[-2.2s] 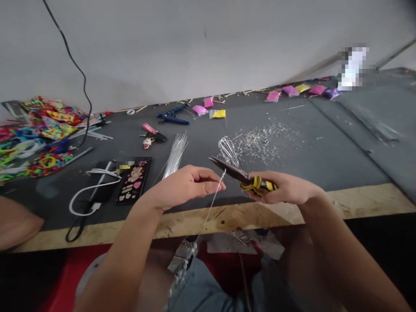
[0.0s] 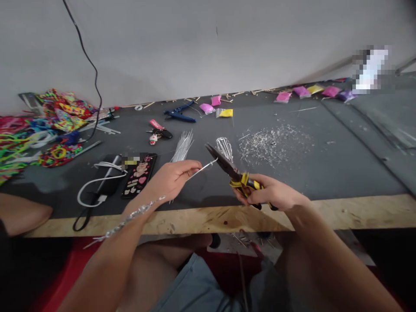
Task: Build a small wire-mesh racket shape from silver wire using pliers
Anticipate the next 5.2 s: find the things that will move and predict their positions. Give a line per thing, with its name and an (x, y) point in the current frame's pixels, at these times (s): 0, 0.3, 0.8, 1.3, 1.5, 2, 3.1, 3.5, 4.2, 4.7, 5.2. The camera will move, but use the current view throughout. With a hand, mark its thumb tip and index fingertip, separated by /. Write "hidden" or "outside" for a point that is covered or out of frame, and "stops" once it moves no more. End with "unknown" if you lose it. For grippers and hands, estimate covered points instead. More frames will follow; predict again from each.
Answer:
yellow and black needle-nose pliers: (238, 178) (231, 187) (229, 182) (232, 173) (235, 172) (240, 169) (232, 186) (232, 177) (239, 165) (234, 173) (228, 177)
silver wire-mesh racket: (218, 159) (211, 175) (212, 169) (220, 156) (221, 153) (226, 145) (212, 172) (216, 161) (225, 141) (215, 159) (210, 162)
left hand: (197, 170)/(202, 172) (180, 172)/(191, 172) (188, 159)/(183, 165) (194, 147)/(192, 151) (194, 148)/(193, 154) (228, 169)/(228, 169) (184, 169)/(178, 177) (193, 162)/(187, 174) (220, 168)/(223, 167) (192, 156)/(188, 160) (178, 154)/(179, 162)
right hand: (250, 203)/(241, 197) (250, 207)/(234, 200) (242, 196)/(229, 188) (245, 191)/(235, 185) (244, 189)/(237, 185) (242, 188)/(238, 185) (245, 205)/(236, 201) (242, 192)/(234, 187) (243, 186)/(236, 178) (243, 193)/(233, 187) (238, 191)/(226, 178)

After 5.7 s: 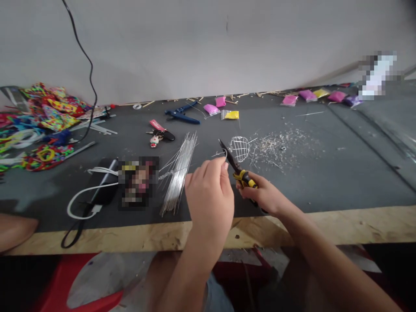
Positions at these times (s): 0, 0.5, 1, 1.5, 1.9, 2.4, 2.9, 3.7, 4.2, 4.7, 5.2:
yellow and black needle-nose pliers: (239, 173) (242, 174) (244, 181) (237, 184) (238, 178) (240, 174) (237, 177) (236, 177) (237, 177) (239, 175) (241, 179)
silver wire-mesh racket: (231, 152) (229, 148) (226, 156) (219, 163) (224, 156) (230, 153) (228, 155) (227, 156) stops
left hand: (224, 166)/(226, 162) (227, 174)/(229, 173) (201, 156)/(201, 155) (183, 154)/(186, 150) (193, 153)/(184, 144) (215, 162)/(210, 155) (211, 160)/(211, 154) (211, 157)/(211, 151) (207, 155)/(214, 152) (226, 160)/(218, 155) (232, 166)/(226, 170)
right hand: (242, 192)/(239, 187) (242, 195)/(239, 190) (249, 204)/(242, 196) (244, 206)/(237, 201) (244, 200)/(236, 192) (243, 194)/(234, 182) (242, 195)/(232, 180) (241, 195)/(232, 181) (241, 195)/(233, 181) (242, 194)/(234, 180) (245, 200)/(239, 193)

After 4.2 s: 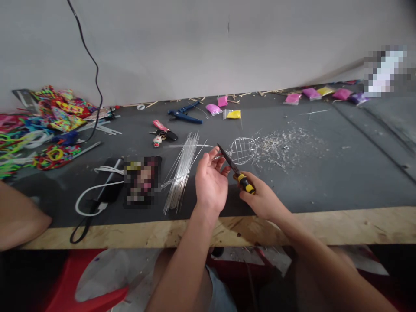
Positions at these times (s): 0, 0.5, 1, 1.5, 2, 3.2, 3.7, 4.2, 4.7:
yellow and black needle-nose pliers: (239, 176) (241, 174) (243, 178) (244, 187) (246, 185) (247, 180) (246, 187) (242, 182) (246, 178)
silver wire-mesh racket: (229, 155) (233, 154) (232, 157) (227, 169) (225, 169) (231, 159) (227, 171) (225, 163) (234, 154)
left hand: (208, 154)/(216, 151) (228, 159)/(220, 154) (233, 165)/(228, 169) (216, 169)/(216, 174) (205, 169)/(202, 179) (229, 175)/(234, 172) (202, 173)/(212, 171) (208, 169)/(210, 170) (234, 176)/(236, 166)
right hand: (242, 193)/(235, 180) (243, 193)/(236, 179) (247, 198)/(241, 192) (255, 209)/(241, 198) (255, 201)/(242, 184) (253, 202)/(244, 194) (259, 205)/(243, 189) (250, 199)/(240, 183) (245, 201)/(236, 185)

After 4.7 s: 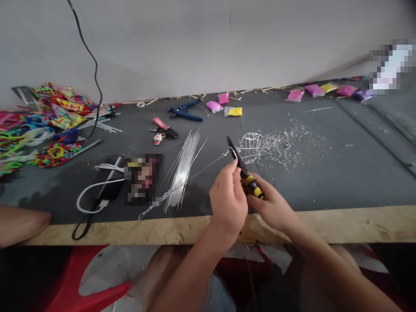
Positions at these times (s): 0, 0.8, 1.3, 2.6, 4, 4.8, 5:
yellow and black needle-nose pliers: (247, 176) (241, 178) (238, 179) (238, 182) (262, 193) (263, 187) (262, 182)
silver wire-mesh racket: (235, 152) (232, 155) (229, 156) (228, 159) (239, 174) (243, 168) (243, 163)
left hand: (235, 174)/(237, 163) (226, 173)/(231, 171) (222, 172)/(228, 174) (228, 174)/(232, 178) (217, 179)/(216, 190) (221, 171)/(221, 182) (221, 171)/(221, 177)
right hand: (246, 199)/(237, 183) (245, 200)/(239, 189) (241, 201)/(232, 186) (244, 204)/(238, 198) (271, 208)/(257, 188) (273, 204)/(258, 184) (270, 199)/(257, 181)

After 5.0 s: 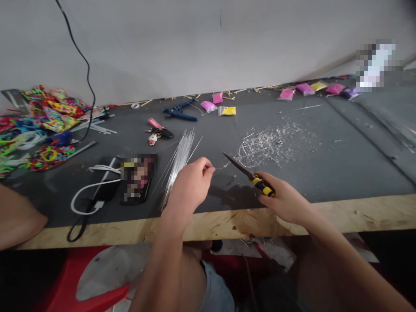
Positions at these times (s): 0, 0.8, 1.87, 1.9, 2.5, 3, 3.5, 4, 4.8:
yellow and black needle-nose pliers: (254, 179) (253, 168) (244, 188) (244, 188) (235, 183) (238, 174) (239, 176) (238, 187) (244, 195)
silver wire-mesh racket: (235, 160) (240, 144) (221, 173) (221, 173) (219, 158) (225, 152) (225, 152) (222, 166) (217, 182)
left hand: (214, 169)/(214, 174) (233, 174)/(237, 174) (197, 177)/(207, 173) (198, 178)/(207, 172) (219, 169)/(222, 163) (231, 175)/(233, 172) (229, 175)/(232, 178) (204, 170)/(209, 168) (195, 180)/(198, 187)
right hand: (262, 194)/(250, 177) (257, 186)/(249, 178) (256, 201)/(241, 181) (254, 201)/(240, 181) (238, 198)/(228, 177) (239, 191)/(233, 174) (243, 196)/(232, 178) (247, 209)/(229, 191) (254, 208)/(236, 189)

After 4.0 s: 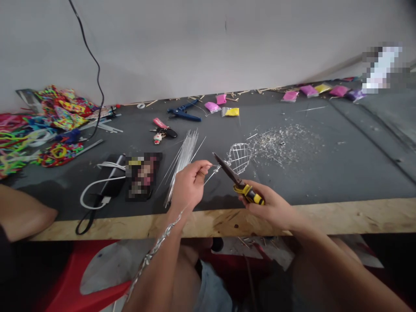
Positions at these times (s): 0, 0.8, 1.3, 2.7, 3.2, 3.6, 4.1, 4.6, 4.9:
yellow and black needle-nose pliers: (240, 185) (246, 193) (240, 183) (241, 170) (241, 178) (243, 184) (238, 178) (234, 183) (232, 186)
silver wire-mesh racket: (226, 165) (220, 180) (223, 165) (235, 144) (229, 154) (227, 164) (223, 157) (217, 166) (214, 169)
left hand: (208, 169)/(213, 167) (199, 177)/(201, 185) (209, 174)/(212, 181) (234, 169)/(235, 156) (227, 165)/(228, 164) (210, 167)/(213, 168) (205, 169)/(208, 174) (197, 164)/(204, 168) (198, 168)/(203, 174)
right hand: (249, 207)/(232, 189) (256, 206)/(239, 188) (249, 199)/(236, 179) (238, 188)/(234, 180) (246, 200)/(241, 196) (253, 202)/(241, 192) (246, 193)/(237, 183) (242, 198)/(233, 183) (241, 200)/(231, 186)

